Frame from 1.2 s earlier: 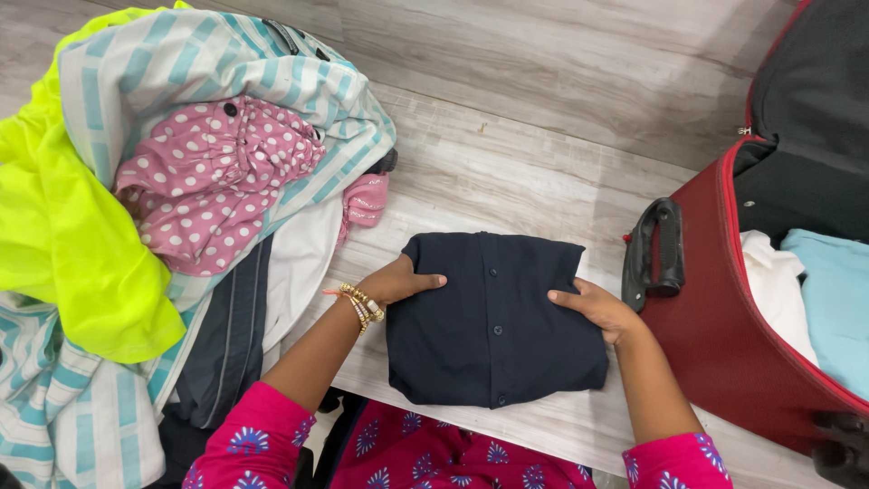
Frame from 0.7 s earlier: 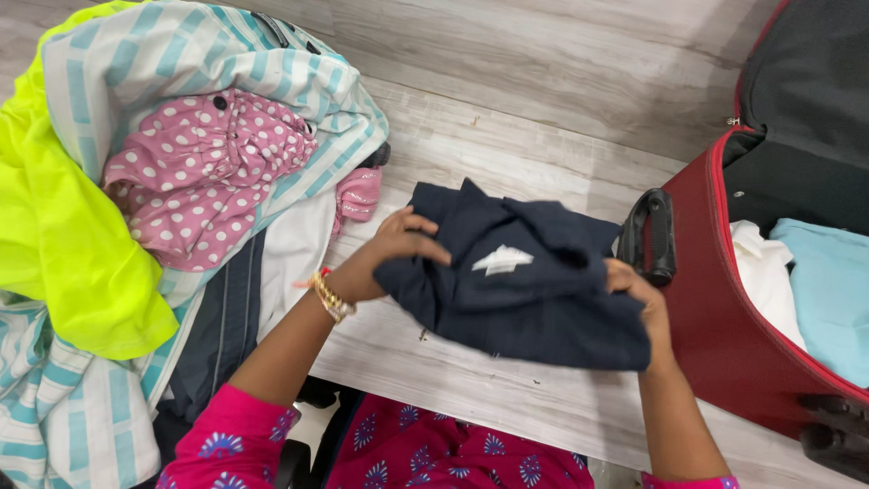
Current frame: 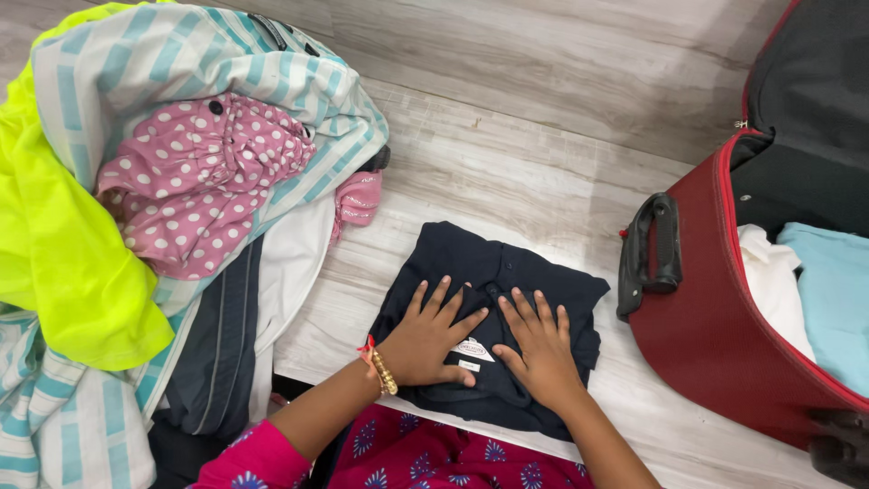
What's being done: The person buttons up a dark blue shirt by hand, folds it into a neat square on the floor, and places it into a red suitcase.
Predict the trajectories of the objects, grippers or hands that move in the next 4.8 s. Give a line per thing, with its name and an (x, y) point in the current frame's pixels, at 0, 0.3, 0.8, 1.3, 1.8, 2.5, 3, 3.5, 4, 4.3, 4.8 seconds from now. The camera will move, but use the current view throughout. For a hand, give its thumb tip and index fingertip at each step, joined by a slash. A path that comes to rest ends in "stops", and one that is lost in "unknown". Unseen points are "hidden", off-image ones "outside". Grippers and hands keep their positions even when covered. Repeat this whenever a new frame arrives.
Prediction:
dark blue button-up shirt: (490, 330) (506, 329) (482, 321) (486, 324) (492, 321) (489, 309) (487, 314) (488, 316) (527, 322) (660, 293) outside
left hand: (472, 383)/(486, 306) (453, 315)/(496, 296) (494, 291)/(496, 274) (455, 328)/(461, 263) (444, 267)/(429, 251) (423, 251)/(408, 230) (458, 297)/(429, 247) (446, 294)/(402, 262) (488, 299)/(464, 237) (620, 283)/(580, 177) outside
right hand: (493, 347)/(503, 296) (486, 356)/(529, 306) (509, 325)/(504, 298) (535, 356)/(560, 316) (575, 309)/(584, 296) (563, 266)/(570, 252) (505, 329)/(538, 288) (552, 324)/(568, 316) (564, 351)/(600, 284) (703, 350)/(787, 271) outside

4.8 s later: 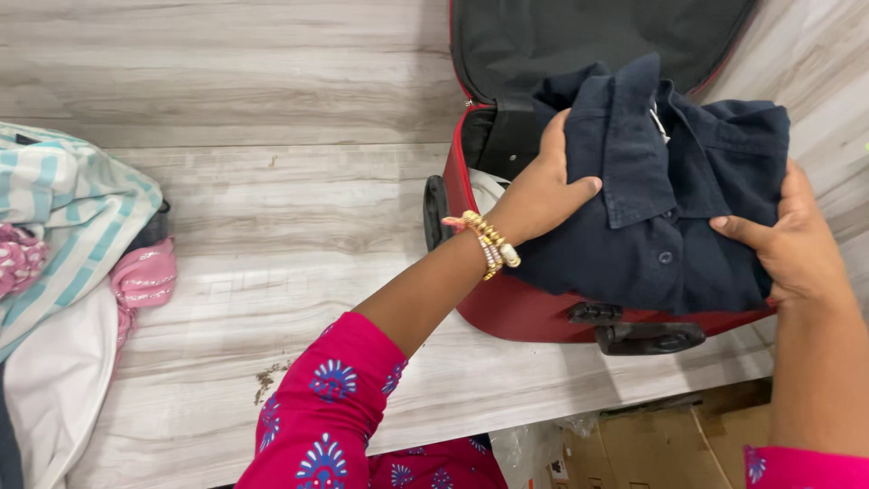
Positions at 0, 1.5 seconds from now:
dark blue button-up shirt: (659, 197) (685, 262)
left hand: (597, 183)/(562, 104) (642, 287)/(673, 247)
right hand: (710, 228)/(748, 149) (716, 285)/(720, 224)

